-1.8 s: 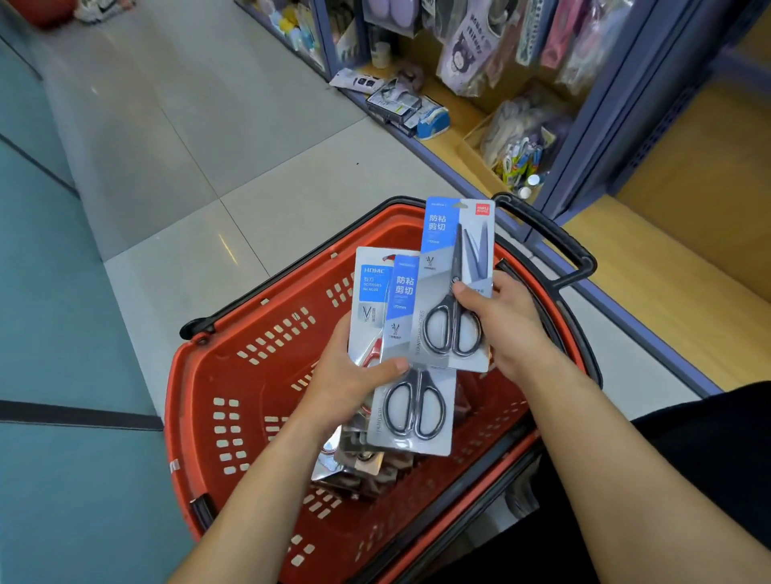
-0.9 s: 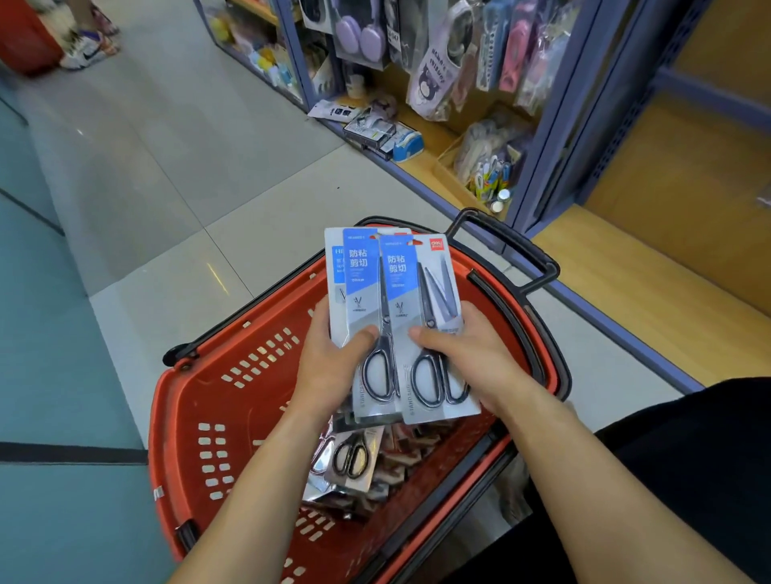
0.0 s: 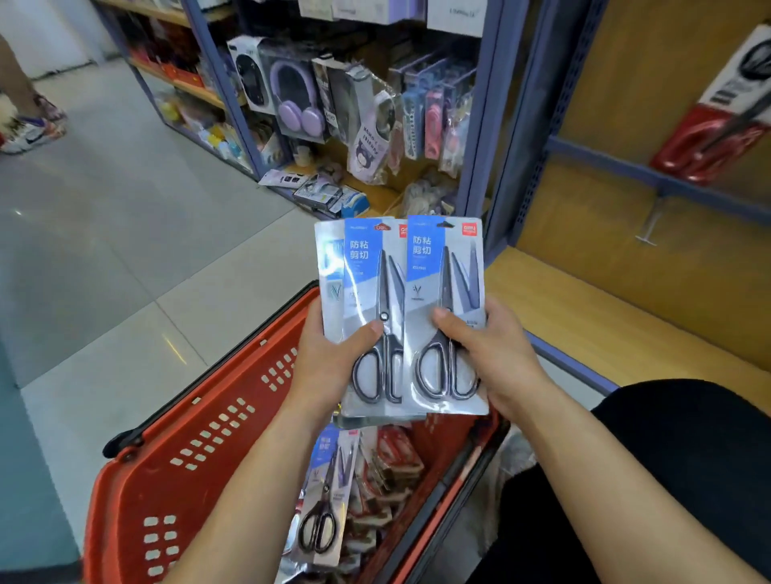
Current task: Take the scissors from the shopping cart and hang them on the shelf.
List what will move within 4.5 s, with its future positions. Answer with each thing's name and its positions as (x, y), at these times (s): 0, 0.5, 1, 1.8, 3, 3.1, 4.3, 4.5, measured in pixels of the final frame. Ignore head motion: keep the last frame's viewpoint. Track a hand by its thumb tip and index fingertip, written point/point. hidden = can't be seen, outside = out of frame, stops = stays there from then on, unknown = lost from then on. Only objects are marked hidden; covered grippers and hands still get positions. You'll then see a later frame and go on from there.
black-handled scissors in blue and white pack: (445, 315) outside outside outside outside outside outside hidden
black-handled scissors in blue and white pack: (377, 315) (663, 192) outside outside outside outside outside outside
red-handled scissors in HOME pack: (330, 283) (580, 138) outside outside outside outside outside outside
left hand: (380, 326)/(358, 294) (653, 201)/(613, 156) outside outside outside outside outside outside
right hand: (433, 310)/(442, 294) outside outside outside outside outside outside outside

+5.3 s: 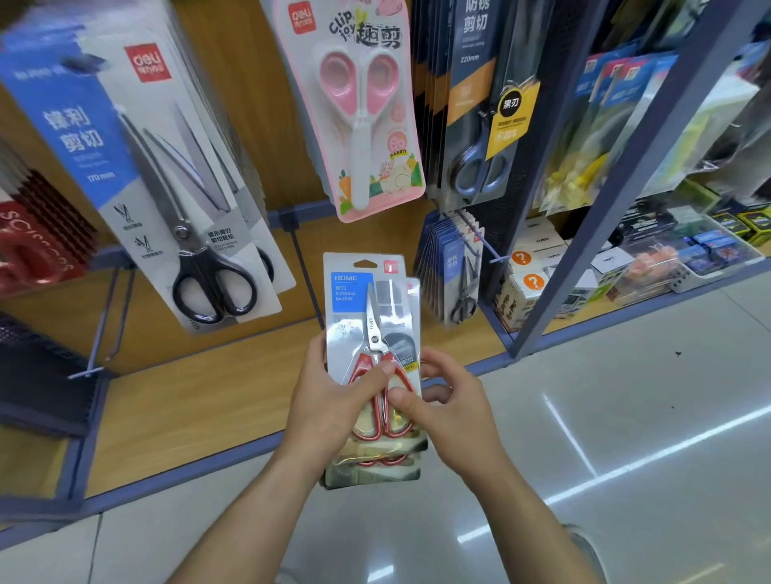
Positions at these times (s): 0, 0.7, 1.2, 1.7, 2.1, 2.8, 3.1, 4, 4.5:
red-handled scissors in HOME pack: (371, 355) (438, 343) (484, 367) (349, 460) (326, 422) (243, 355) stops
red-handled scissors in HOME pack: hidden (373, 371) (344, 444) (205, 560) (212, 514) (251, 494) (271, 490) (364, 480) (330, 430)
red-handled scissors in HOME pack: hidden hidden hidden hidden hidden hidden (218, 456) (226, 483) (228, 467)
left hand: (394, 363)/(356, 331) (408, 378)/(366, 329) (370, 409)/(329, 361) (264, 479)/(220, 439) (263, 456)/(219, 422) (290, 450)/(252, 418) (274, 440)/(249, 422) (249, 446)/(207, 419) (248, 431)/(209, 412)
right hand: (389, 390)/(408, 349) (445, 374)/(442, 367) (488, 383)/(491, 366) (392, 446)/(389, 435) (367, 416)/(369, 409) (302, 467)/(309, 442) (310, 468)/(316, 443) (398, 468)/(394, 446) (362, 424)/(364, 407)

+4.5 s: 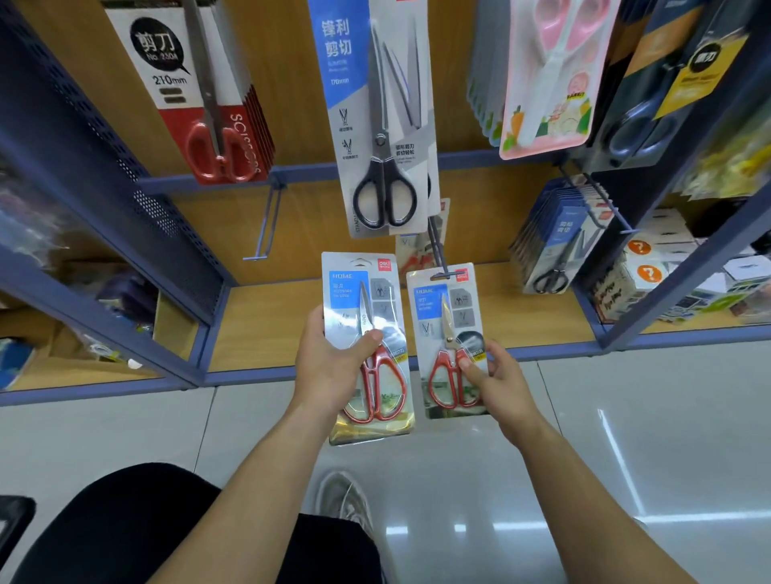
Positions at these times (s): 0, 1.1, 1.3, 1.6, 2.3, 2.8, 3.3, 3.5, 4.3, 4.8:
red-handled scissors in HOME pack: (449, 341) (434, 247) (434, 247) (434, 247) (434, 247) hidden hidden hidden hidden hidden
red-handled scissors in HOME pack: (367, 346) (409, 344) (433, 354) (454, 367) (443, 312) (430, 256) (430, 256) (430, 256) hidden hidden
red-handled scissors in HOME pack: hidden (358, 335) (374, 353) (378, 361) (375, 355) (390, 351) (432, 374) (442, 354) (435, 286) (427, 265)
left hand: (378, 327)/(349, 305) (400, 322)/(379, 308) (386, 326)/(367, 308) (385, 335)/(370, 314) (373, 322)/(357, 310) (389, 325)/(380, 317) (391, 341)/(385, 330) (392, 342)/(389, 325) (401, 344)/(399, 325) (414, 376)/(402, 348)
right hand: (460, 356)/(463, 343) (421, 358)/(417, 345) (451, 364)/(445, 345) (473, 381)/(465, 365) (454, 323)/(456, 317) (422, 352)/(421, 347) (448, 381)/(453, 365) (456, 361)/(462, 348) (452, 291)/(466, 286) (449, 382)/(464, 370)

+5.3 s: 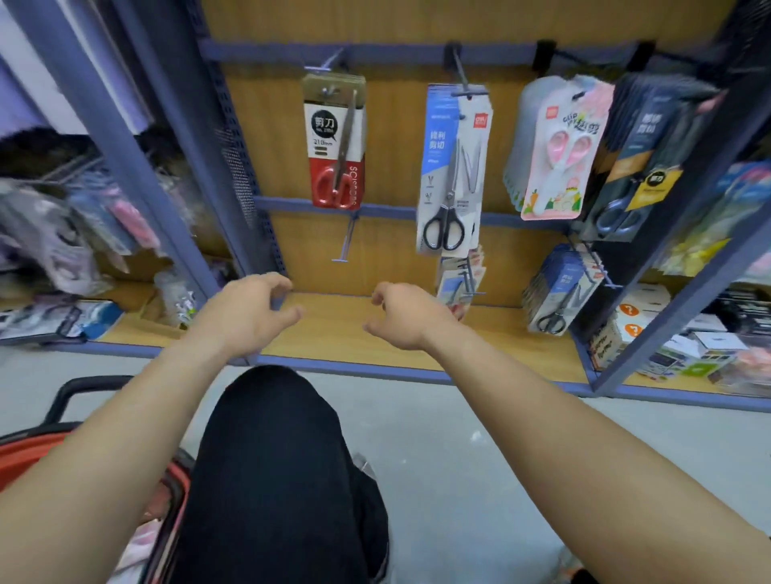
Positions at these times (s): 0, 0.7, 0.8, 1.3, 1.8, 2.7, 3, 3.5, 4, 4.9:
black-handled scissors in blue and white pack: hidden outside outside outside outside outside outside outside (60, 377) (570, 359)
red-handled scissors in HOME pack: hidden outside outside outside outside outside outside outside outside (496, 359)
scissors pack with white printed back: hidden hidden hidden hidden hidden outside outside outside outside (516, 280)
scissors pack with white printed back: hidden hidden hidden hidden hidden outside outside outside outside (457, 277)
left hand: (303, 308)/(290, 286) outside outside outside outside outside outside outside outside (477, 328)/(465, 295)
right hand: (365, 322)/(374, 300) (40, 555)/(74, 510) (56, 571)/(86, 528) (106, 577)/(116, 551) outside/(114, 576) outside outside outside (56, 387)/(88, 355) (566, 383)/(572, 372)

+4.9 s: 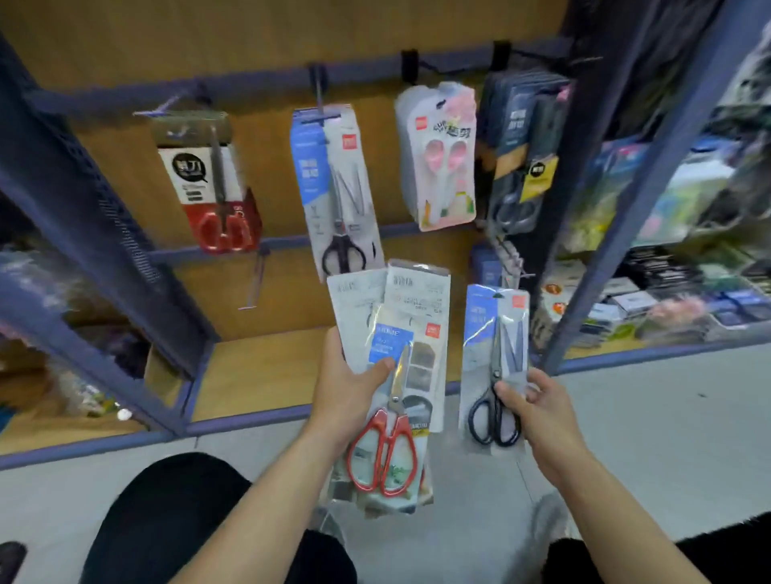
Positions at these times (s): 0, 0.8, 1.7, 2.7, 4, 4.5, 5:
black-handled scissors in blue and white pack: (494, 367) (506, 318) (496, 295) stops
red-handled scissors in HOME pack: (395, 407) (429, 356) (433, 351) (440, 393) (441, 414) (458, 410) (418, 369)
scissors pack with white printed back: (418, 301) (448, 304) (442, 285) (411, 315) (403, 353) (391, 410) (360, 424)
scissors pack with white printed back: (357, 311) (401, 303) (393, 299) (379, 317) (369, 319) (362, 341) (321, 359)
red-handled scissors in HOME pack: hidden hidden hidden (403, 442) (392, 438) (360, 458) (328, 477)
left hand: (389, 361)/(369, 329) (422, 338)/(409, 316) (424, 332)/(406, 310) (386, 330)/(396, 326) (381, 339)/(376, 334) (366, 357)/(363, 349) (327, 372)/(326, 365)
right hand: (495, 392)/(499, 380) (510, 324)/(510, 316) (437, 357)/(448, 337) (450, 378)/(450, 369) (462, 409)/(459, 411) (482, 397)/(476, 402) (435, 355)/(431, 368)

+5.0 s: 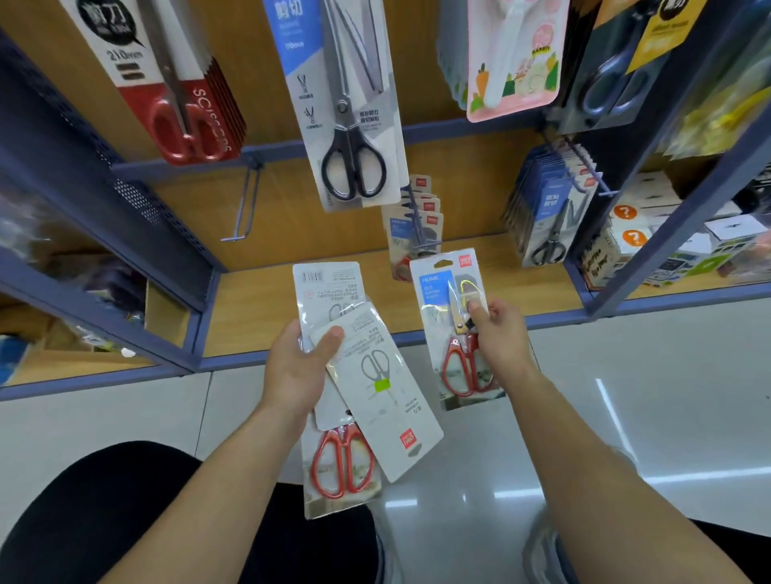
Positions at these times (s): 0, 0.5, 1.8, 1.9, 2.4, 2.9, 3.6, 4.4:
red-handled scissors in HOME pack: (458, 328) (423, 283) (405, 232) stops
scissors pack with white printed back: (378, 388) (376, 356) (385, 358) (389, 358) (417, 345) (434, 318) (424, 326) (457, 290)
scissors pack with white printed back: (328, 307) (328, 283) (339, 284) (344, 280) (361, 304) (383, 327) (373, 323) (368, 322)
red-handled scissors in HOME pack: (340, 452) (342, 415) (351, 416) (356, 416) (374, 424) (379, 443) (368, 444) (366, 437)
left hand: (335, 324)/(334, 314) (334, 300)/(331, 291) (345, 301)/(342, 290) (350, 301)/(347, 290) (362, 295)/(361, 284) (390, 323)/(386, 308) (400, 325)/(383, 300) (369, 309)/(361, 294)
right hand: (474, 300)/(467, 315) (449, 275)/(447, 286) (454, 275)/(459, 272) (442, 303)/(441, 302) (416, 356)/(418, 342) (444, 320)/(443, 297) (435, 328)/(425, 330) (489, 274)/(487, 273)

